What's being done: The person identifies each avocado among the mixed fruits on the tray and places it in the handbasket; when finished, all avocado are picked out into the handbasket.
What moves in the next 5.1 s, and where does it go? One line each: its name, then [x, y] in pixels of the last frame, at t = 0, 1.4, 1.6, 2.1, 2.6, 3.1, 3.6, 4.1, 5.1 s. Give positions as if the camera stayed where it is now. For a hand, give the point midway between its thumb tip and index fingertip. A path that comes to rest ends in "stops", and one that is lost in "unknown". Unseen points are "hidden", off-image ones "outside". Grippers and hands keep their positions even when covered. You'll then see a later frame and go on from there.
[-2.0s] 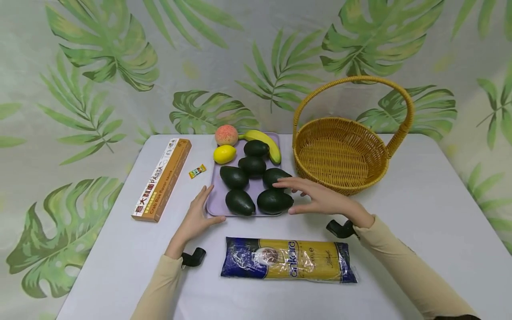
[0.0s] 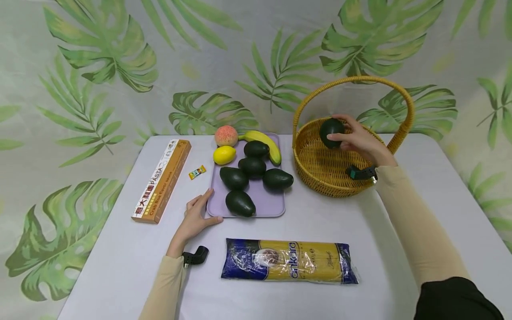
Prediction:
dark green avocado: [332, 133] [323, 143] stops
dark green avocado: [240, 204] [240, 204] [240, 204] [240, 204] [240, 203] [244, 203] [302, 167] [356, 147] [347, 145]
right hand: [334, 126] [323, 140] [304, 154] [258, 186] [238, 201] [244, 206] [304, 166] [358, 140] [347, 139]

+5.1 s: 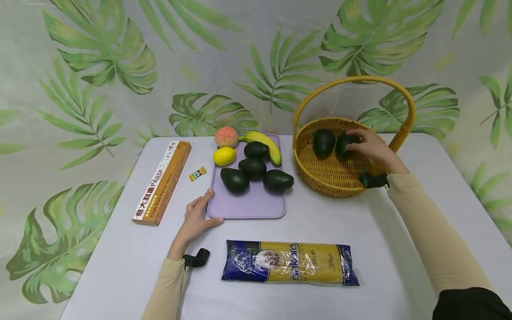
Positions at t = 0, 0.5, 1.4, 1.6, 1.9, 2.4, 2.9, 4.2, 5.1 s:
dark green avocado: [278, 180] [278, 180] [278, 181] [278, 183] [281, 180] [321, 150] [337, 149] [313, 151] [313, 151]
right hand: [348, 139] [323, 149] [273, 184] [275, 185] [278, 180] [321, 145] [337, 139] [286, 161] [231, 184]

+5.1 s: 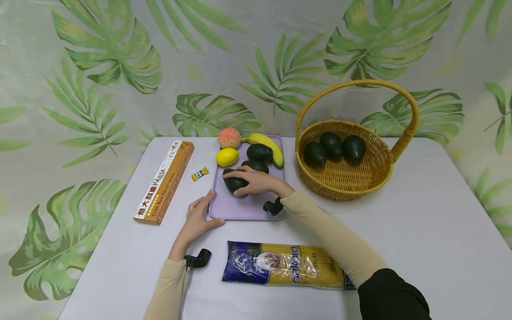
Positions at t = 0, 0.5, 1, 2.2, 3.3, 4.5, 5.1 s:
dark green avocado: [236, 181] [243, 185] [311, 157] [329, 175] stops
dark green avocado: [255, 167] [255, 167] [255, 167] [255, 167] [255, 167] [236, 190] [300, 162]
right hand: [233, 184] [241, 184] [316, 153] [334, 171] [262, 178] [233, 186] [298, 157]

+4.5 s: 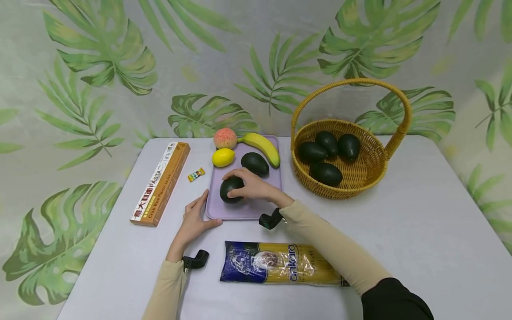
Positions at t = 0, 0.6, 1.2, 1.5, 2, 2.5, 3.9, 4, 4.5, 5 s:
dark green avocado: [232, 189] [295, 161] [355, 155] [352, 161] [347, 166] stops
dark green avocado: [255, 164] [255, 164] [255, 164] [255, 164] [255, 164] [255, 164] [269, 165] [284, 164] [364, 147] [366, 153]
right hand: [230, 186] [294, 156] [355, 150] [349, 160] [345, 153] [295, 153] [268, 163] [284, 161] [362, 143] [363, 152]

